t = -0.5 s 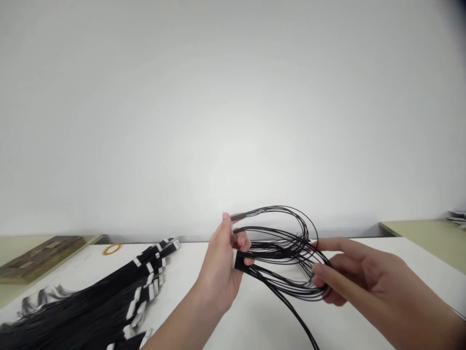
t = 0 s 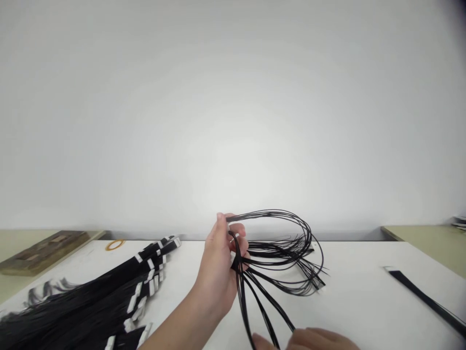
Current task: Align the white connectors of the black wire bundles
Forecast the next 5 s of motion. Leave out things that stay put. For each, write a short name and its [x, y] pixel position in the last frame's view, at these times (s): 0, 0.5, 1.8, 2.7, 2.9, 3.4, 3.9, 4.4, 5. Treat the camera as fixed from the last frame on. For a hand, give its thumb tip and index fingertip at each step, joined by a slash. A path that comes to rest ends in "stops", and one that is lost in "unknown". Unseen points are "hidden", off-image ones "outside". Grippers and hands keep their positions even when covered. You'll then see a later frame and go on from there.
looped black wire bundle with white connectors: [268, 267] [270, 277] [289, 293] [297, 299] [296, 303] [297, 305] [294, 314] [299, 314] [300, 317]
left hand: [226, 213]/[238, 225] [233, 217]/[239, 242] [246, 231]/[258, 249] [255, 230]/[262, 243] [254, 227]/[262, 242] [258, 230]/[267, 242] [265, 238]/[267, 248] [265, 236]/[264, 246] [268, 236]/[269, 250]

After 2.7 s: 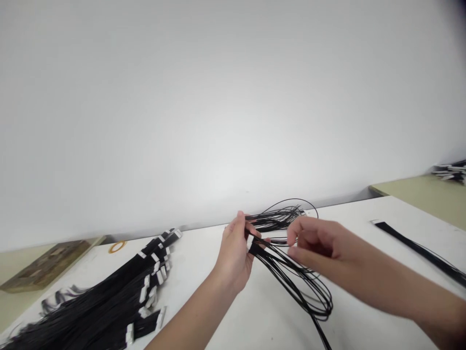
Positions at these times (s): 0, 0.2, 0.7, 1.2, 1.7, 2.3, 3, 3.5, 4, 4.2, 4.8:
looped black wire bundle with white connectors: [288, 264] [287, 269] [287, 270] [285, 278] [291, 277] [292, 279] [295, 285] [282, 253] [283, 267] [287, 275] [290, 280]
left hand: [244, 210]/[253, 221] [243, 208]/[253, 220] [247, 209]/[257, 219] [255, 216]/[258, 224] [254, 214]/[256, 223] [258, 214]/[260, 226] [264, 219]/[265, 230] [233, 209]/[238, 216] [242, 211]/[243, 218] [246, 213]/[247, 222] [249, 216]/[251, 225]
right hand: [292, 245]/[297, 255] [328, 199]/[323, 213] [383, 156]/[368, 160] [296, 235]/[299, 242] [297, 231]/[291, 237] [300, 233]/[291, 237] [295, 238]/[284, 236] [315, 232]/[318, 236] [288, 267]/[307, 284] [281, 269]/[284, 282] [277, 267]/[277, 278]

